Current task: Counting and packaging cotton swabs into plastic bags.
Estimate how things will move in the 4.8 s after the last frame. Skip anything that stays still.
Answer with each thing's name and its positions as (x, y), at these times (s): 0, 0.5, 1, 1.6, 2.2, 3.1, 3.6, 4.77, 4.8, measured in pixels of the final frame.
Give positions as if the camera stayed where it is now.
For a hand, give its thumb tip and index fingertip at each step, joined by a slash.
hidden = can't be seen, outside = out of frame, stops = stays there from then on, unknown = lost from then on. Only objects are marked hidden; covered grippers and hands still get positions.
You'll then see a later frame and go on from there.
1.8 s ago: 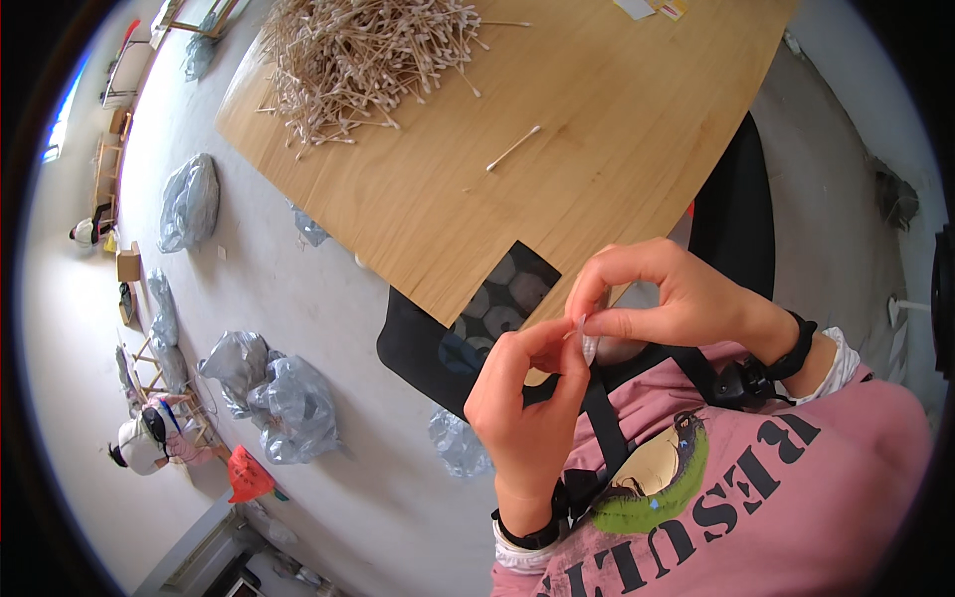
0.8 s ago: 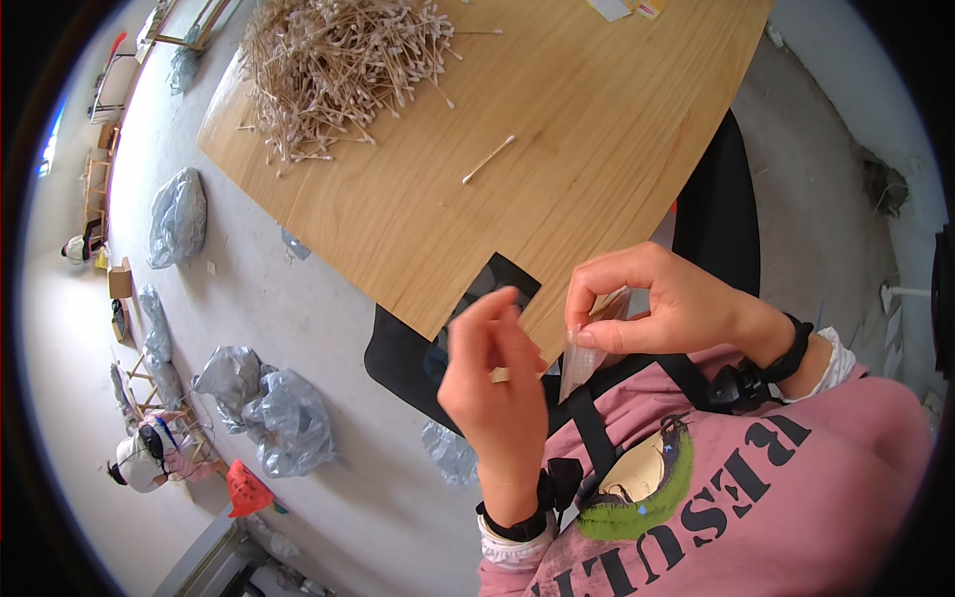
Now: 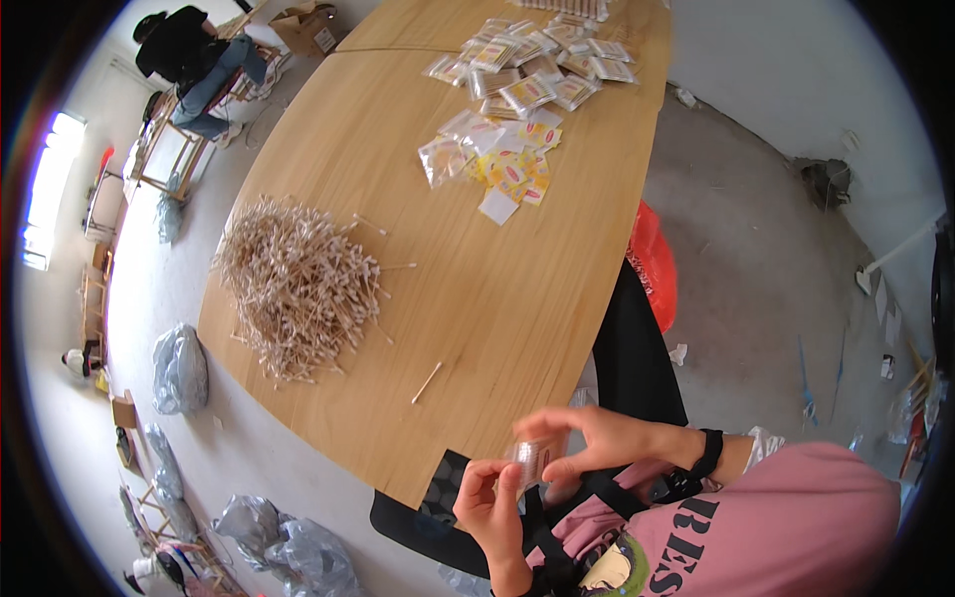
clear bag filled with cotton swabs: (537, 455) (534, 447) (542, 140) (532, 97) hidden hidden hidden hidden hidden
empty clear zip bag: hidden hidden hidden (454, 148) (477, 416) (441, 579) (431, 563) (467, 580) (466, 581)
empty clear zip bag: (445, 160) (445, 160) (445, 160) (444, 151) (504, 408) (468, 262) stops
left hand: (515, 466)/(508, 468) (501, 445)/(503, 438) (502, 435)/(520, 429) (524, 427)/(533, 426) (477, 432)/(479, 421) (434, 595)/(432, 585) (439, 569)/(432, 558) (479, 576)/(481, 577) (478, 578)/(481, 578)
right hand: (540, 461)/(529, 444) (538, 460)/(529, 446) (544, 134)/(542, 140) (463, 195)/(463, 176) (546, 427)/(516, 422) (499, 462)/(481, 450) (453, 571)/(433, 540) (489, 581)/(477, 576) (488, 582)/(476, 577)

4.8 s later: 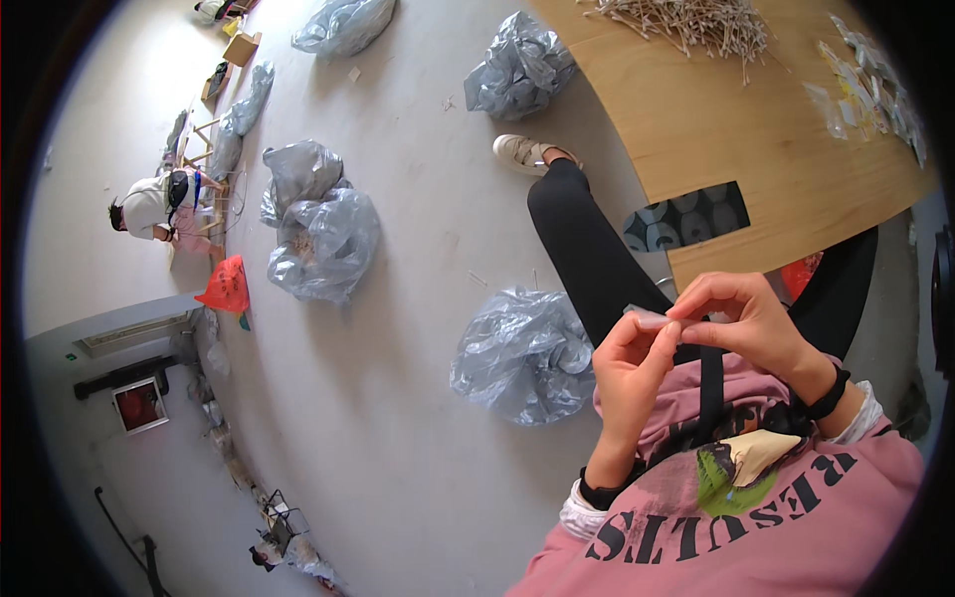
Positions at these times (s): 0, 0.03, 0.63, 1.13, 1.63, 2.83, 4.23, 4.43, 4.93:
empty clear zip bag: (651, 319) (649, 319) (623, 338) (622, 257) (616, 252) (695, 213) hidden hidden hidden
left hand: (673, 322)/(670, 327) (673, 324)/(669, 328) (646, 337)/(646, 343) (632, 315)/(590, 261) (610, 274)/(601, 216) (686, 262)/(667, 177) (674, 47)/(645, 40) (692, 78)/(682, 72) (712, 129)/(702, 103)
right hand: (685, 335)/(677, 319) (684, 335)/(677, 320) (658, 344)/(650, 334) (647, 282)/(644, 279) (712, 267)/(706, 240) (753, 258)/(752, 226) (743, 137)/(743, 129) (748, 142)/(745, 132) (752, 138)/(725, 86)

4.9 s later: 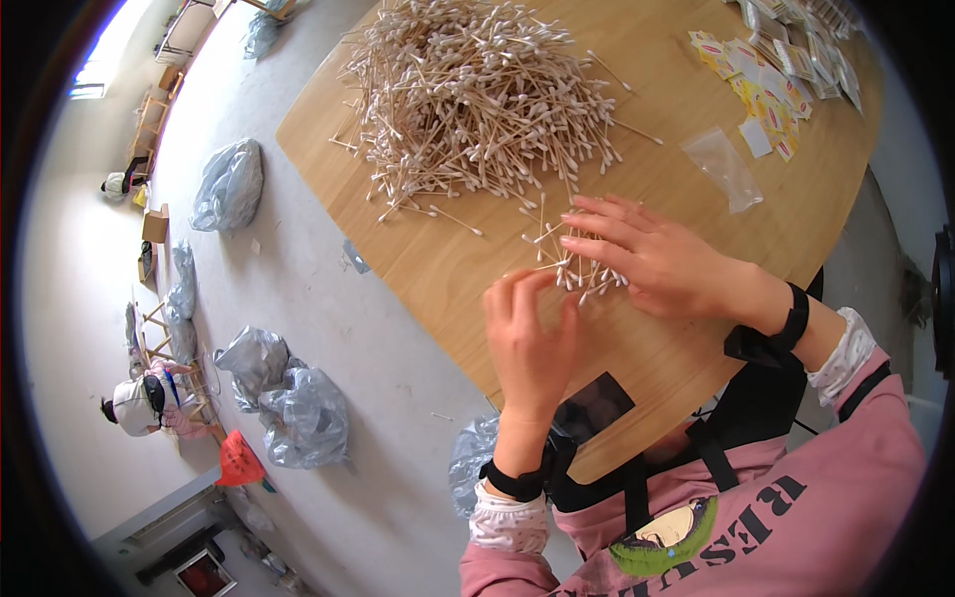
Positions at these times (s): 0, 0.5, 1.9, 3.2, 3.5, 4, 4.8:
bunch of cotton swabs: (579, 257) (577, 271) (596, 273) (609, 283) (597, 259) (612, 296) (611, 286)
left hand: (571, 300)/(549, 275) (587, 292)/(560, 245) (581, 294)/(577, 267) (656, 317)/(578, 262) (658, 280)/(564, 227) (665, 327)/(581, 267) (670, 310)/(578, 255)
right hand: (625, 277)/(570, 242) (610, 247)/(585, 239) (626, 275)/(607, 252) (678, 264)/(659, 245) (694, 277)/(682, 254) (707, 284)/(705, 279) (678, 292)/(680, 284)

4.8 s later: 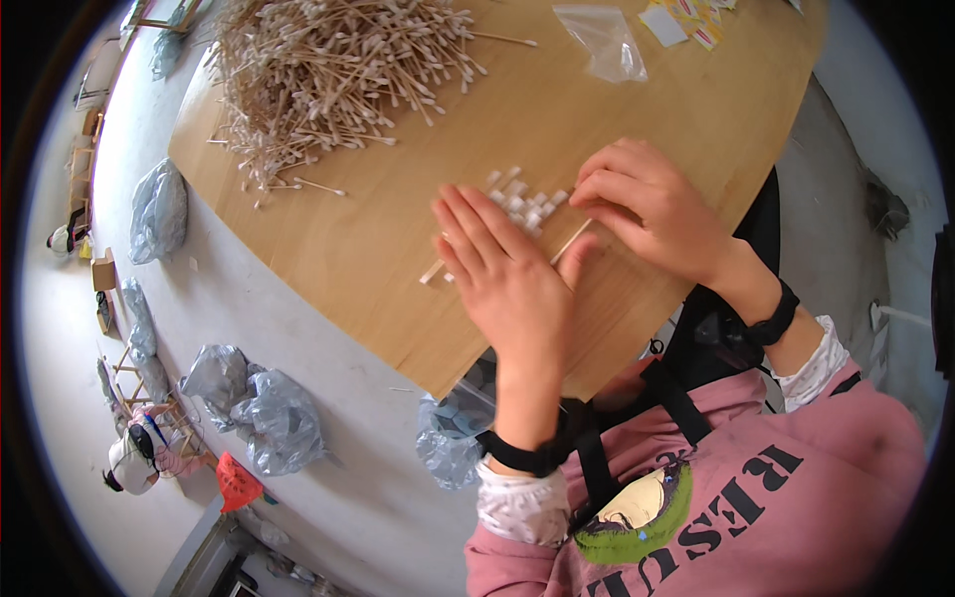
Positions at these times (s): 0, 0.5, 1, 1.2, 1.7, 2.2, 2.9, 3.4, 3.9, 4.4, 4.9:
bunch of cotton swabs: (507, 216) (526, 236) (505, 247) (514, 231) (526, 225) (516, 245) (522, 242) (522, 242) (518, 243) (516, 237) (514, 231)
left hand: (591, 233)/(464, 189) (620, 261)/(491, 205) (469, 323)/(399, 283) (580, 271)/(477, 227) (617, 250)/(494, 193) (424, 326)/(361, 303) (393, 315)/(374, 247) (388, 300)/(386, 228) (423, 307)/(400, 237) unknown
right hand: (593, 210)/(594, 200) (620, 253)/(620, 247) (557, 233)/(538, 218) (559, 187)/(532, 161) (585, 173)/(559, 142) (529, 185)/(522, 177) (581, 117)/(518, 116) (576, 117)/(514, 125) (609, 156)/(531, 141) (645, 194)/(591, 155) (636, 203)/(567, 163)

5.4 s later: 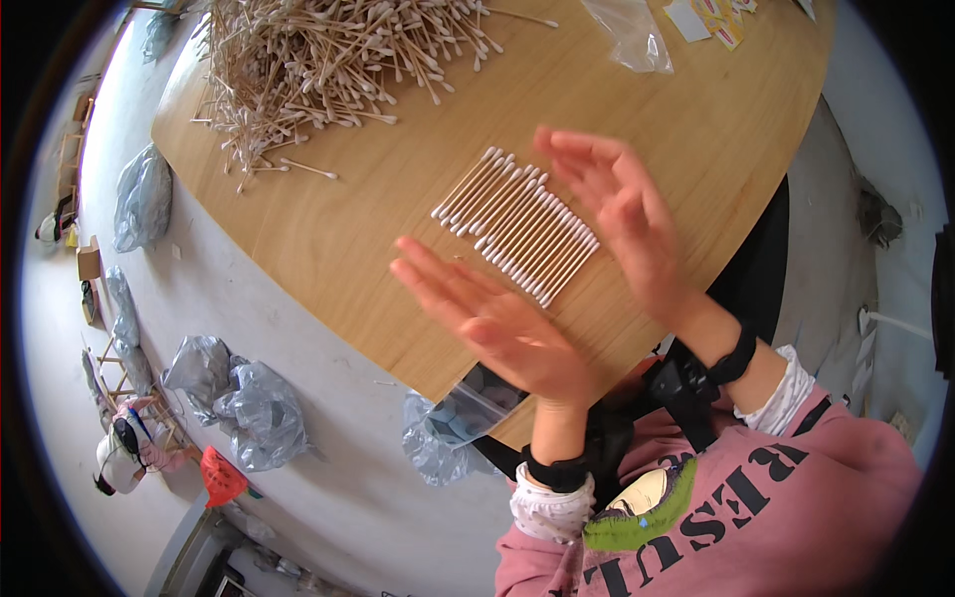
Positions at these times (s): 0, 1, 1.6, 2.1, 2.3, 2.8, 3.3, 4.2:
bunch of cotton swabs: (516, 225) (527, 238) (546, 247) (524, 228) (522, 226) (529, 232) (530, 234) (529, 217)
left hand: (454, 334)/(400, 257) (409, 304)/(372, 221) (466, 385)/(404, 311) (466, 340)/(414, 260) (387, 321)/(360, 235) (403, 301)/(381, 201) (505, 464)/(401, 413) (645, 281)/(525, 220)
right hand: (635, 190)/(556, 136) (585, 127)/(487, 112) (717, 198)/(617, 126) (636, 224)/(550, 157) (647, 137)/(549, 98) (592, 164)/(498, 110) (739, 177)/(717, 151) (637, 236)/(633, 247)

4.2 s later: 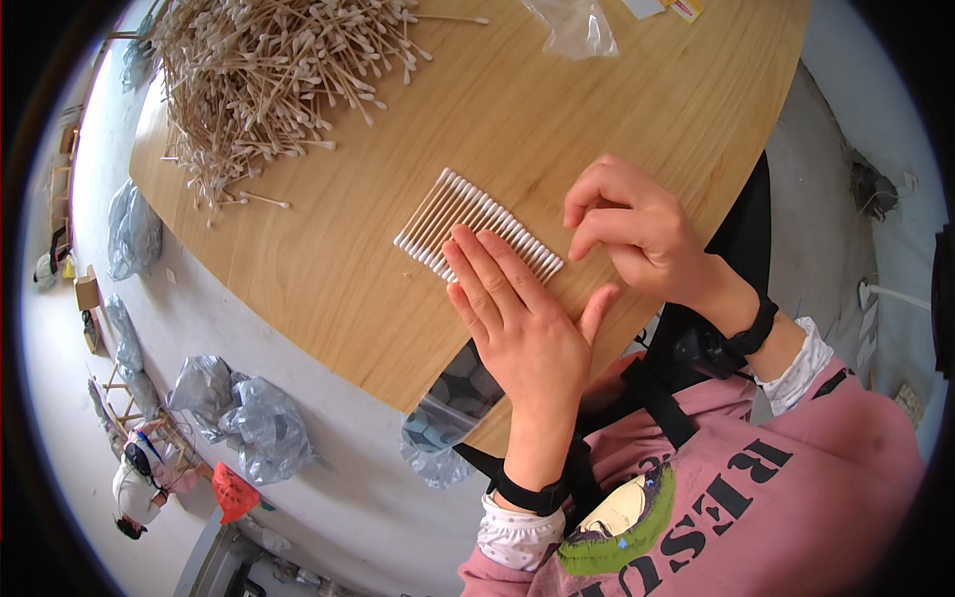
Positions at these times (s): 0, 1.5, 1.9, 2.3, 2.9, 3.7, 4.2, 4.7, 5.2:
bunch of cotton swabs: (477, 231) (475, 235) (479, 238) (478, 240) (481, 238) (483, 239) (481, 238) (518, 294) (513, 308)
small row of cotton swabs: hidden hidden hidden hidden hidden hidden (449, 221) (419, 179) (418, 182)
right hand: (599, 238)/(593, 251) (584, 233)/(571, 250) (575, 230)/(566, 241) (566, 223)/(560, 234) (559, 214)/(551, 227) (555, 207)/(533, 217) (544, 210)/(532, 217) (480, 156)/(476, 134) (532, 273)/(499, 206)

